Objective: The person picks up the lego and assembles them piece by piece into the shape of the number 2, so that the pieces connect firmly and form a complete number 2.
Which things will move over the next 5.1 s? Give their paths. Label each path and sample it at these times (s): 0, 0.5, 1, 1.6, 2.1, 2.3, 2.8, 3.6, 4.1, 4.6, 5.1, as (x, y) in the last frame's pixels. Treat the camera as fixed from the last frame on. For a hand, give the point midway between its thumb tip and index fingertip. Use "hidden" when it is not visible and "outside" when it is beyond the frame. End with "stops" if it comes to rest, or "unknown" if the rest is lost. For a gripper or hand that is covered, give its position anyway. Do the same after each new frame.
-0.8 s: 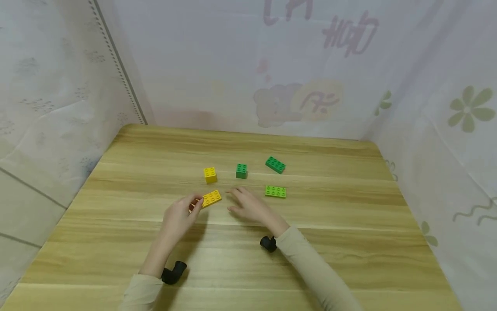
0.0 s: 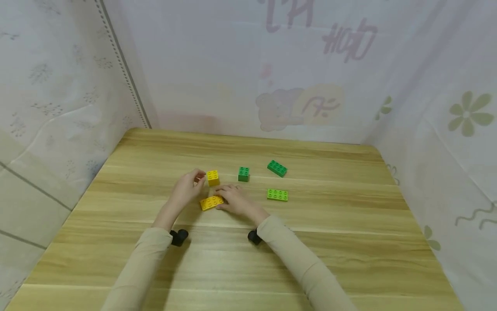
flat yellow rectangular lego plate: (211, 203) (230, 204) (253, 214) (258, 219) stops
yellow square lego brick: (213, 178) (213, 178) (214, 177) (214, 177) (214, 177) (213, 176) (214, 177) (231, 186) (244, 198) (250, 205) (251, 213)
left hand: (198, 177) (205, 172) (208, 174) (209, 173) (209, 175) (208, 176) (208, 179) (226, 190) (239, 201) (245, 209) (246, 216)
right hand: (208, 201) (226, 204) (248, 216) (253, 221) stops

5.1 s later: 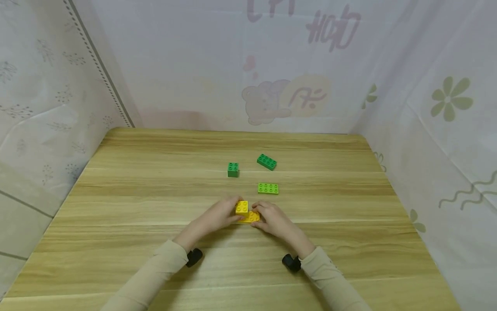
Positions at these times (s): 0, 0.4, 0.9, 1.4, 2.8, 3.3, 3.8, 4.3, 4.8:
right hand: (245, 220) (245, 219) (245, 219) (245, 219) (244, 219) (245, 219) (262, 191) stops

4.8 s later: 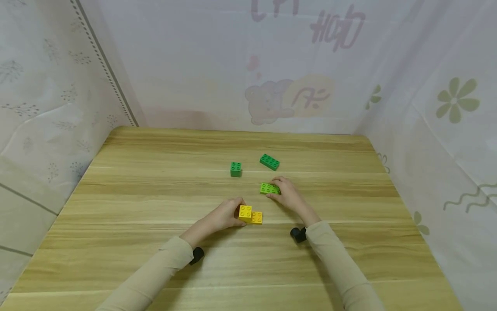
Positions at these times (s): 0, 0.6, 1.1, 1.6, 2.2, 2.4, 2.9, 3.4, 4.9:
lime green rectangular lego plate: (270, 188) (260, 192) (250, 209) stops
right hand: (262, 190) (251, 195) (241, 211) stops

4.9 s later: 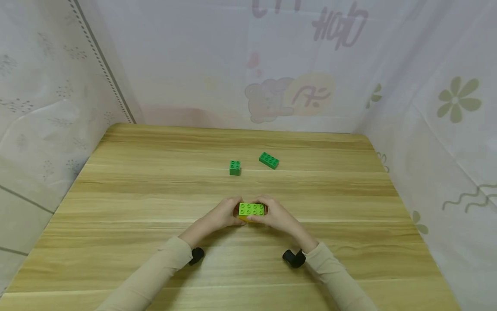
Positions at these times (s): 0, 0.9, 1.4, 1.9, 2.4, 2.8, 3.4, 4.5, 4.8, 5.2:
green square lego brick: (235, 168) (235, 168) (235, 168) (235, 168) (235, 168) (236, 168) (236, 166) (247, 178) (251, 187) (254, 197)
left hand: (238, 219) (238, 219) (237, 217) (224, 185) (223, 174) (228, 167) (231, 169) (242, 180) (247, 190) (251, 201)

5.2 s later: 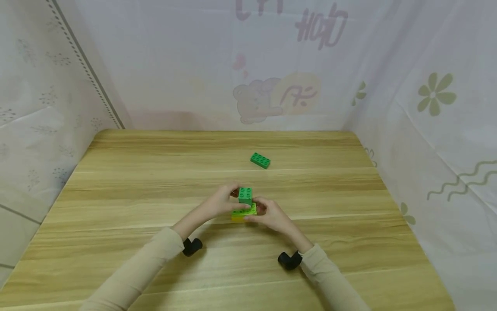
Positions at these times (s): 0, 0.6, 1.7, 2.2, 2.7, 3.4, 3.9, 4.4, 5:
left hand: (243, 201) (247, 206) (244, 212) (244, 212) (244, 213) (244, 212) (245, 212) (242, 212) (233, 213)
right hand: (238, 212) (243, 213) (246, 215) (247, 217) (247, 217) (247, 218) (250, 205) (242, 207) (243, 206)

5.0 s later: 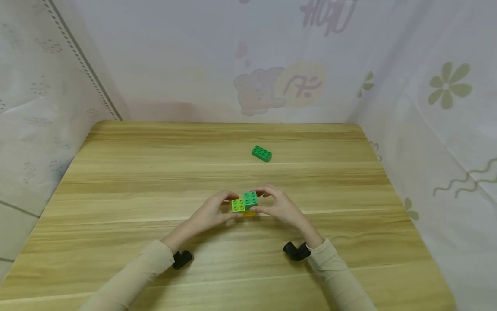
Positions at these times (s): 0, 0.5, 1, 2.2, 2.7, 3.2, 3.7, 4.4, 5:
left hand: (233, 208) (234, 209) (233, 210) (233, 209) (233, 209) (233, 209) (233, 186) (249, 149) (253, 152)

